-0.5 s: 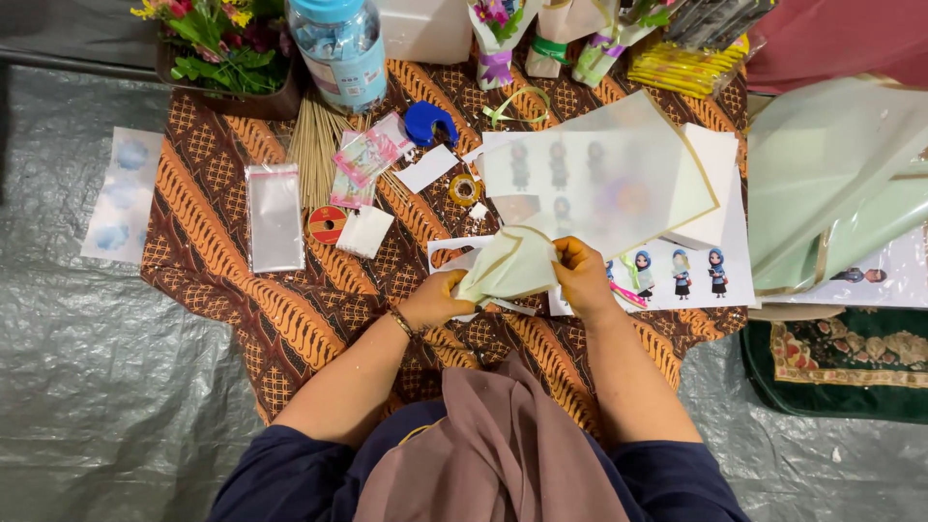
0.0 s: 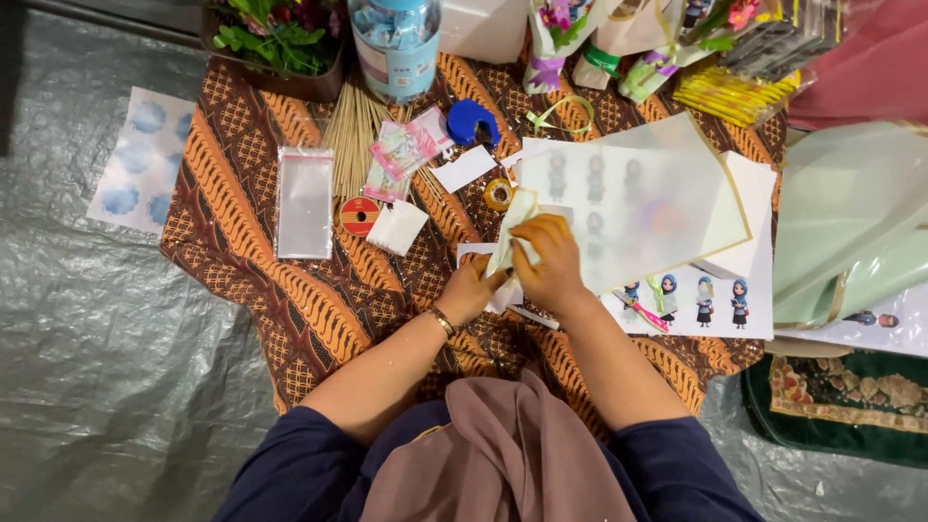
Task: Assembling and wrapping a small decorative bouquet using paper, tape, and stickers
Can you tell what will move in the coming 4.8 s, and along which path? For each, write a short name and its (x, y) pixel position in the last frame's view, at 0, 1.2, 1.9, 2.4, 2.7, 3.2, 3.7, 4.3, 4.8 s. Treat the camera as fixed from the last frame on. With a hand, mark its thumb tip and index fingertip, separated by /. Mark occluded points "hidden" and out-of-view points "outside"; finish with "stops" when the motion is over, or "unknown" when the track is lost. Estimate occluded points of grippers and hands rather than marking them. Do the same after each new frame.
pale green folded paper wrap with gold edge: (512, 236) (507, 237) (517, 237) (516, 238) (501, 216) (494, 265) (490, 287) (518, 229) (528, 227)
pink banknote in clear sleeve: (387, 170) (475, 155) (500, 316) (603, 265) (601, 250) stops
left hand: (511, 276)/(503, 279) (494, 264)/(484, 242) (510, 305)/(507, 304) (505, 280)/(482, 239) (504, 266)/(487, 241) (448, 225)/(482, 209) (480, 253)/(476, 259) (485, 250)/(481, 229) (483, 263)/(484, 258)
right hand: (514, 241)/(510, 231) (518, 173)/(519, 158) (526, 298)/(522, 294) (622, 262)/(633, 239) (531, 288)/(541, 256) (553, 295)/(542, 268) (546, 298)/(531, 276) (554, 272)/(558, 250) (566, 265)/(569, 246)

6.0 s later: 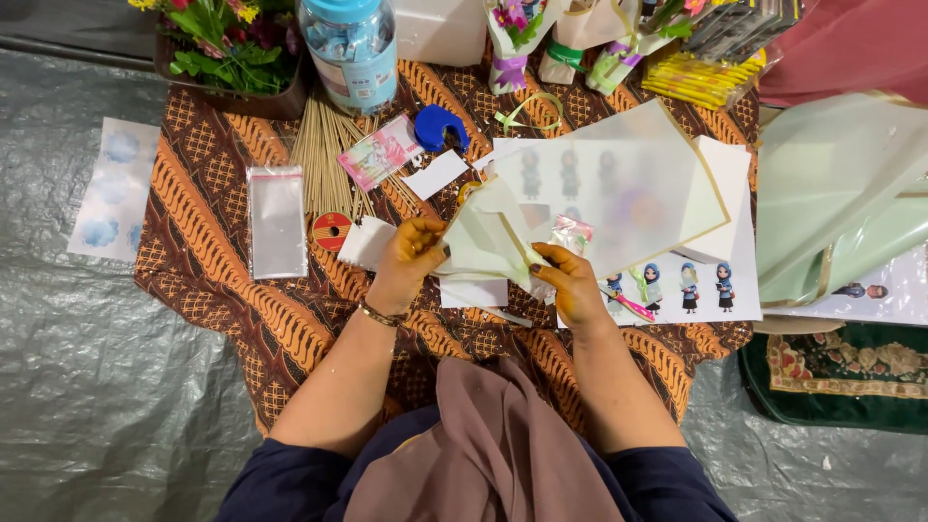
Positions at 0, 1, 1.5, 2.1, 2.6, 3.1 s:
pale green folded paper wrap with gold edge: (487, 236) (469, 297) (463, 292) (459, 261) stops
pink banknote in clear sleeve: (568, 238) (568, 238) (568, 238) (568, 238) (571, 256) (567, 260)
left hand: (451, 251)/(440, 232) (460, 268)/(452, 237) (434, 238)/(427, 226) (399, 193)/(405, 193) (388, 196)/(397, 189) (389, 205)/(395, 205)
right hand: (533, 268)/(535, 246) (516, 299)/(504, 281) (513, 296)/(503, 279) (504, 282)/(505, 256) (569, 252)/(589, 234) (572, 234)/(592, 205)

